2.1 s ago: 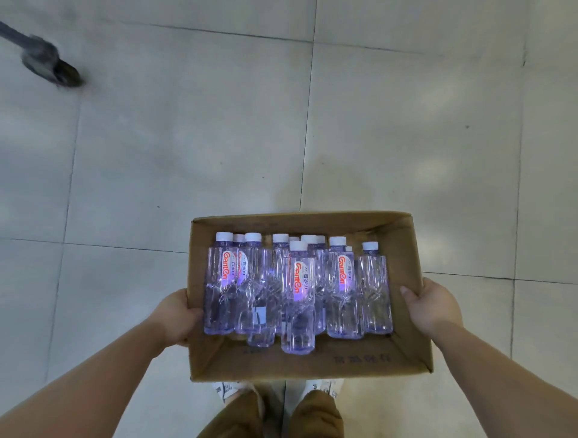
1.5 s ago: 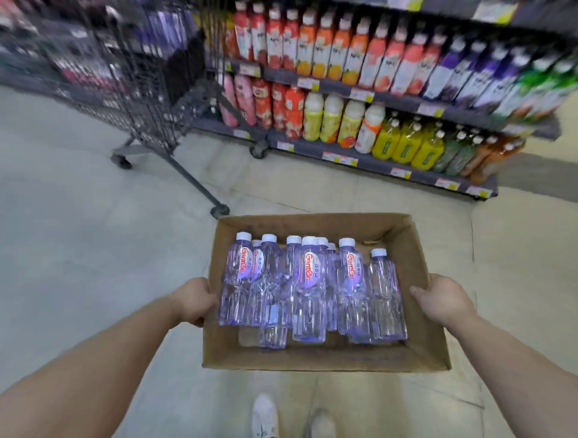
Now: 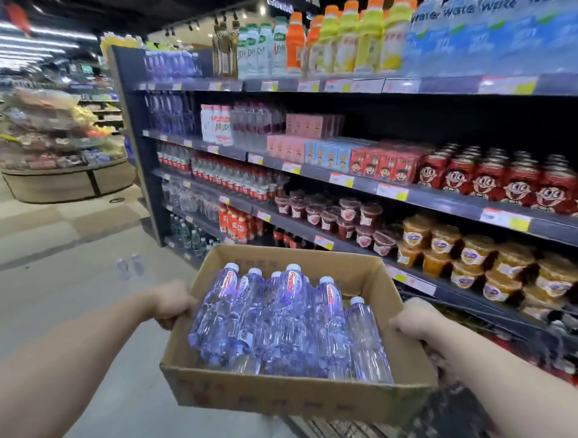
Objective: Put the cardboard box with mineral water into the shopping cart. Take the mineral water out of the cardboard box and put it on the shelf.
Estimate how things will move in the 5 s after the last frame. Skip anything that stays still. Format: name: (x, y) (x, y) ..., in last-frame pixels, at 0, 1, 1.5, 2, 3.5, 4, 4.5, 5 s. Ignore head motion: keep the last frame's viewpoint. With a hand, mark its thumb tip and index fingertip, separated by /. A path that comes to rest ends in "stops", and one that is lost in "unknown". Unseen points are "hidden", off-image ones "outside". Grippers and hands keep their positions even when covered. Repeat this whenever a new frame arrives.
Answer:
open cardboard box: (296, 332) (351, 387) (336, 392) (338, 389) (338, 389) hidden hidden hidden
small Ganten water bottle: (215, 305) (215, 305) (215, 305) (320, 291) (274, 193) (151, 125) (136, 122) (145, 117)
small Ganten water bottle: (332, 327) (332, 327) (332, 327) (350, 294) (279, 181) (153, 120) (140, 115) (152, 108)
left hand: (188, 316)/(187, 317) (299, 312)/(294, 316) (297, 320)/(295, 319) (322, 310)/(321, 303) (292, 232)/(291, 234) (181, 149)/(183, 147) (152, 133)/(151, 132) (158, 126)/(159, 128)
right hand: (387, 321)/(396, 324) (404, 367)/(407, 377) (388, 386)/(395, 395) (341, 331)/(356, 337) (298, 241)/(312, 245) (188, 155)/(201, 155) (163, 137)/(171, 135) (167, 129)/(170, 126)

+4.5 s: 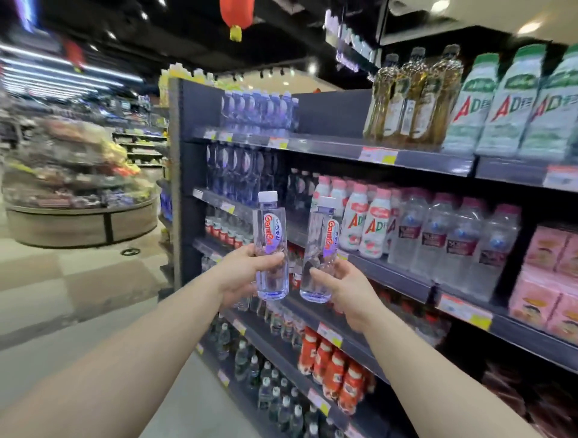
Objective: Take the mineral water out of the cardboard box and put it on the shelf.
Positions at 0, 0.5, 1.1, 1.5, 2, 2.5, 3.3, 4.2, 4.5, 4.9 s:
small Ganten water bottle: (271, 246) (245, 206) (254, 183) (255, 184) (255, 186) (256, 189) (254, 189) (283, 192) (287, 191) (288, 190)
small Ganten water bottle: (321, 250) (276, 201) (275, 186) (276, 191) (276, 188) stops
left hand: (284, 258)/(282, 255) (258, 212)/(256, 214) (257, 192)/(254, 187) (259, 192)/(256, 187) (258, 194)/(256, 189) (259, 198)/(257, 192) (254, 201)/(256, 193) (259, 203)/(266, 197) stops
right hand: (308, 269)/(314, 256) (271, 218)/(275, 213) (273, 199)/(280, 195) (272, 205)/(283, 201) (270, 200)/(285, 198) (273, 204)/(287, 202) (276, 201)/(288, 202) (280, 209)/(292, 202) (284, 207)/(296, 201) (285, 206)/(298, 202)

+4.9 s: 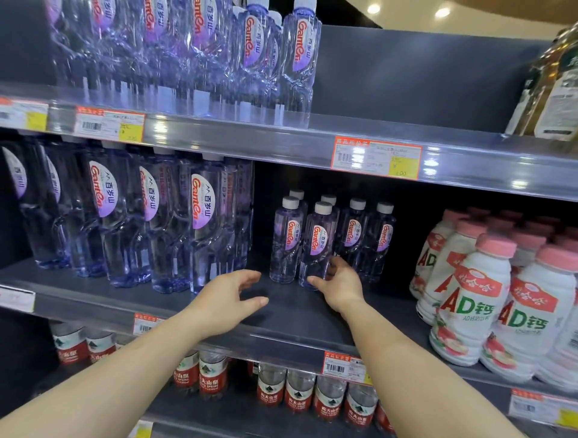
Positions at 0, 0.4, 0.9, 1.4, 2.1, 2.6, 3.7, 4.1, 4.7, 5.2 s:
left hand: (265, 298)/(260, 268) (268, 292)/(259, 263) (391, 353)/(366, 300) unknown
right hand: (308, 278)/(323, 260) (310, 279)/(325, 264) (415, 356)/(433, 319) unknown

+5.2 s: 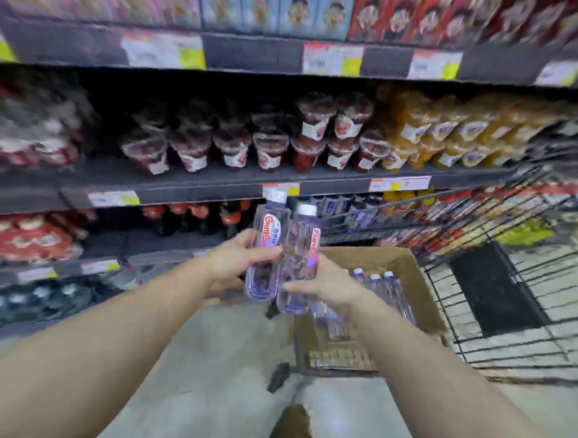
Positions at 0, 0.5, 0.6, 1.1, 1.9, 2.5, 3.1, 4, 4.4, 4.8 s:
small Ganten water bottle: (267, 245) outside outside hidden hidden outside outside outside outside outside
small Ganten water bottle: (299, 259) outside outside hidden outside outside outside stops
left hand: (284, 254)/(277, 246) outside outside unknown
right hand: (285, 290)/(288, 263) outside outside unknown

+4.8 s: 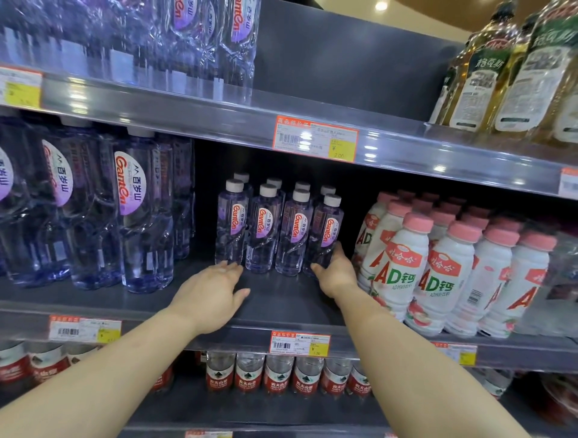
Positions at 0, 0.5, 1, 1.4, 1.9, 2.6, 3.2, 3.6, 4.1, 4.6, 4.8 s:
left hand: (249, 285)/(241, 258) (292, 303)/(268, 267) outside outside outside outside outside outside outside outside outside
right hand: (314, 264)/(333, 243) (326, 310)/(340, 275) outside outside outside outside outside outside outside outside outside

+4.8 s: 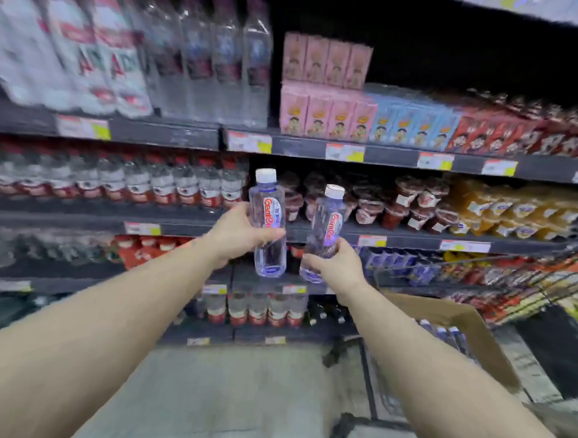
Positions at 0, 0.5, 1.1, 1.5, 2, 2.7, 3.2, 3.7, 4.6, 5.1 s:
small Ganten water bottle: (268, 223) outside outside outside outside outside outside outside outside outside
small Ganten water bottle: (324, 234) outside outside outside outside outside outside stops
left hand: (291, 233)/(269, 222) outside outside outside outside outside outside outside outside outside
right hand: (303, 260)/(317, 251) outside outside outside outside outside outside outside outside outside

